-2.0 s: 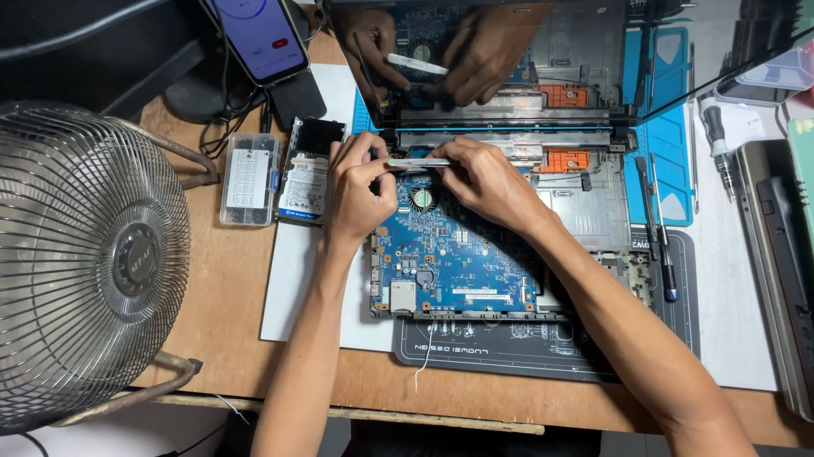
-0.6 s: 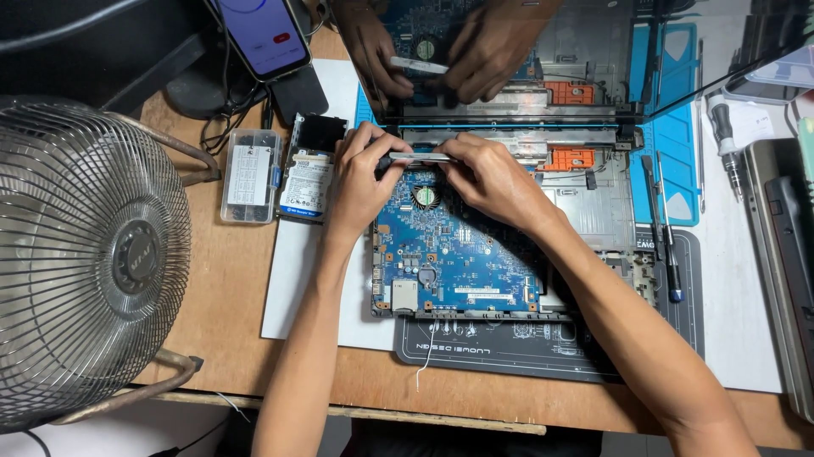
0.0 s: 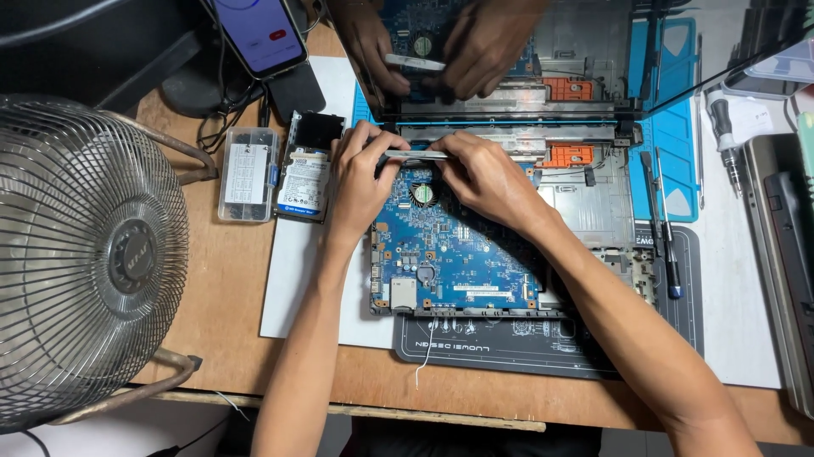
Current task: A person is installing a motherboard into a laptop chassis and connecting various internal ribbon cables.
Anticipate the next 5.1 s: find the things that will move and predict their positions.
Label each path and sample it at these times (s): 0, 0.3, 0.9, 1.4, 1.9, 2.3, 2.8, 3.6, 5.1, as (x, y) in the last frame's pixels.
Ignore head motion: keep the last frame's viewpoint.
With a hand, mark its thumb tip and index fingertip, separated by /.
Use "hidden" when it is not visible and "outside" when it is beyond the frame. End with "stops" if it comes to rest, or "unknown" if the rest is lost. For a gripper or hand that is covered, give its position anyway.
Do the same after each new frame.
metal tweezers: (418, 155) (419, 153) (419, 153) (418, 153) (417, 154) (414, 153) (414, 152) (414, 152) (419, 130)
left hand: (403, 152)/(404, 154) (404, 150)/(406, 154) (404, 150)/(405, 154) (405, 152)/(404, 156) (405, 162)/(400, 163) (405, 165)/(401, 162) (406, 163)/(400, 161) (387, 159)/(390, 153) (374, 157)/(393, 157)
right hand: (444, 164)/(431, 156) (445, 162)/(432, 157) (445, 163)/(433, 156) (443, 163)/(432, 158) (444, 164)/(434, 157) (436, 168)/(432, 155) (433, 166)/(432, 152) (435, 162)/(429, 149) (448, 143)/(435, 127)

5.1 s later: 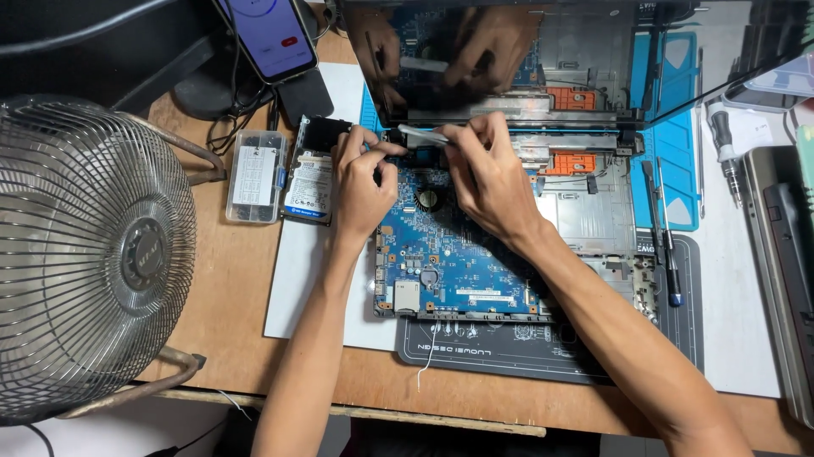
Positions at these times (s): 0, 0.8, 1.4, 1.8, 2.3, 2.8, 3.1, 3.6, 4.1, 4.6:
metal tweezers: (426, 136) (458, 170) (449, 172) (448, 170) (446, 169) (439, 158) (429, 150) (409, 174) (405, 191) (400, 181)
right hand: (454, 149)/(442, 133) (435, 164)/(433, 157) (432, 166)/(431, 161) (434, 168)/(432, 160) (434, 166)/(433, 159) (436, 170)/(431, 155) (444, 166)/(427, 138) (434, 169)/(422, 161) (431, 177)/(418, 173) (432, 185)/(418, 175)

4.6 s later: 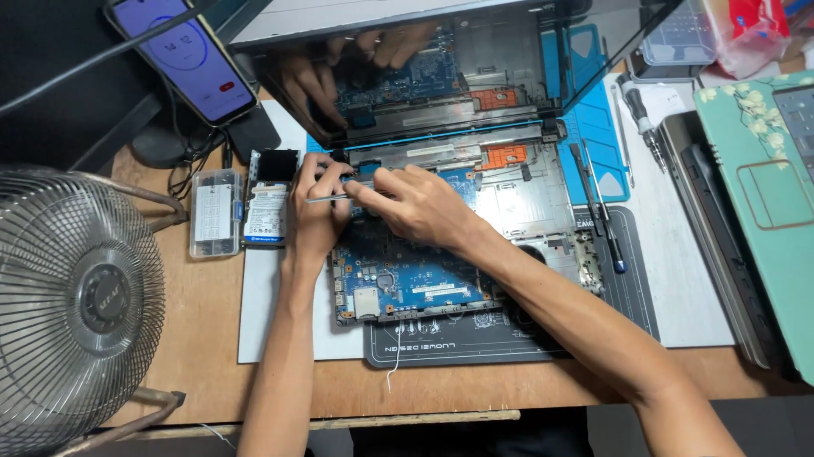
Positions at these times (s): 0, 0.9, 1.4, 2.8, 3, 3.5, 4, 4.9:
metal tweezers: (336, 197) (418, 182) (418, 176) (657, 156) (656, 152) (637, 166) stops
black-handled screwdriver with blue cap: (603, 212) (603, 212) (603, 212) (603, 212) (603, 212) (603, 212) (612, 199) (615, 192)
left hand: (332, 188)/(350, 175) (328, 181)/(346, 174) (326, 181)/(350, 176) (575, 198)/(584, 186) (575, 186)/(593, 174) (592, 166)/(598, 163) (610, 168)/(618, 160) (602, 171)/(613, 171)
right hand: (366, 196)/(353, 189) (460, 176)/(441, 170) (464, 176)/(442, 171) (606, 173)/(615, 167) (595, 181)/(597, 172) (601, 183)/(603, 170) (610, 184)/(624, 156) (610, 189)/(638, 156)

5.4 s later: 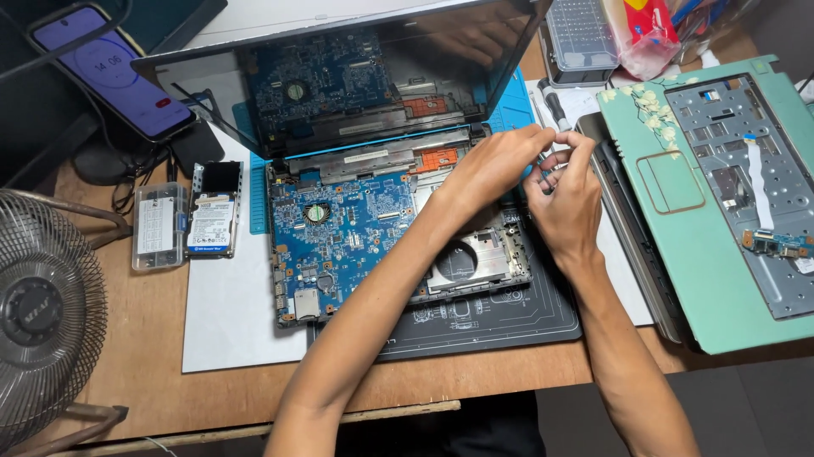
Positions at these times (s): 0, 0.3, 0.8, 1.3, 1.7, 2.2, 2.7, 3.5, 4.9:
black-handled screwdriver with blue cap: (534, 182) (515, 187) (429, 199) (423, 205) (421, 198) (421, 197) (417, 200) (424, 200) (187, 152)
left hand: (529, 160)/(546, 153) (495, 176)/(504, 168) (375, 186)/(379, 189) (364, 196)/(364, 198) (332, 182)/(332, 185) (332, 188)/(330, 183) (330, 184)/(336, 190) (335, 184)/(342, 191) (265, 215)/(277, 209)
right hand: (540, 173)/(559, 142) (509, 185)/(511, 158) (460, 211)/(456, 200) (458, 215)/(455, 207) (465, 207)/(463, 200) (467, 206)/(464, 198) (462, 208)/(460, 200) (462, 209)/(461, 201) (218, 136)/(203, 103)

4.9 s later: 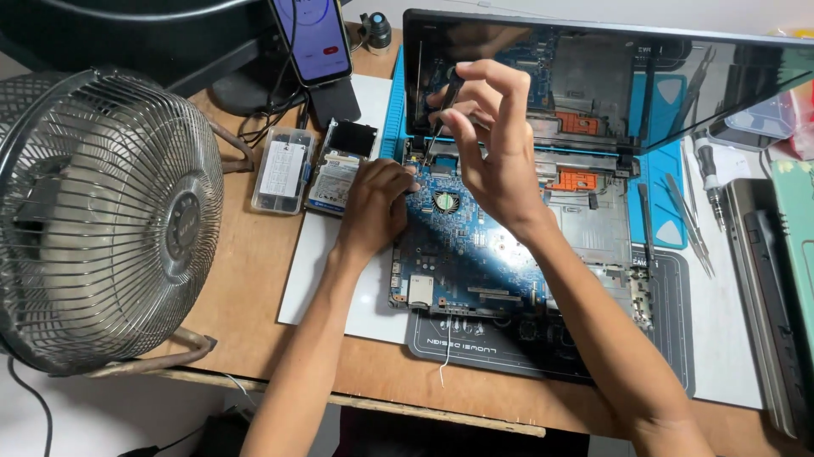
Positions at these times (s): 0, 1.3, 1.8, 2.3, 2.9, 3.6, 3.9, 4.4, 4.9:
right hand: (450, 110)/(470, 75) (423, 125)/(457, 84) (427, 125)/(457, 101) (439, 113)/(453, 92) (439, 114)/(451, 90) (430, 122)/(468, 101) (427, 125)/(468, 100) (437, 115)/(455, 94) (430, 119)/(441, 89)

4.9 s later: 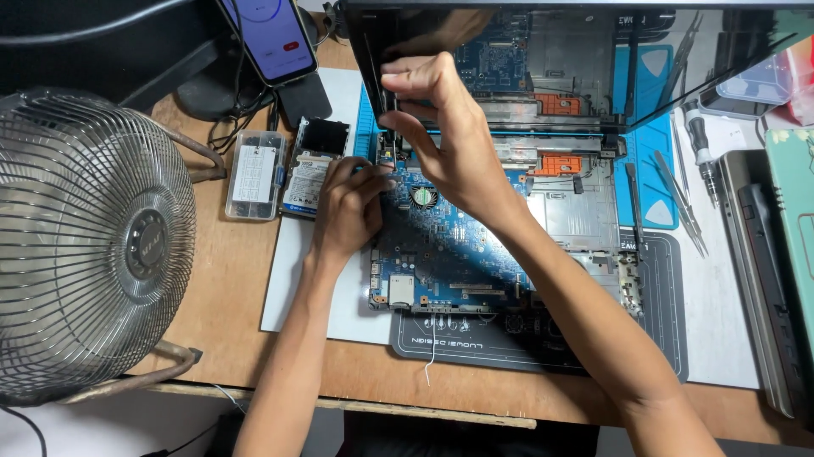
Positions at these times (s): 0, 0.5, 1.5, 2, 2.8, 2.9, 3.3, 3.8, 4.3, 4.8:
black-handled screwdriver with blue cap: (390, 119) (397, 126) (397, 119) (399, 121) (381, 136) (383, 138) (443, 157) (592, 249) (692, 252) (680, 202)
left hand: (375, 184)/(393, 181) (373, 188)/(394, 183) (376, 185)/(392, 182) (377, 185)/(394, 183) (371, 187)/(402, 183) (373, 187)/(400, 183) (377, 191)/(408, 173) (492, 224)/(528, 202) (630, 241)/(660, 220) (765, 254)/(786, 252)
right hand: (385, 116)/(391, 84) (382, 122)/(408, 96) (393, 114)/(416, 96) (387, 121)/(414, 92) (378, 130)/(386, 108) (377, 136)/(386, 116) (424, 168)/(432, 129) (599, 268)/(601, 252) (674, 263)/(682, 255) outside

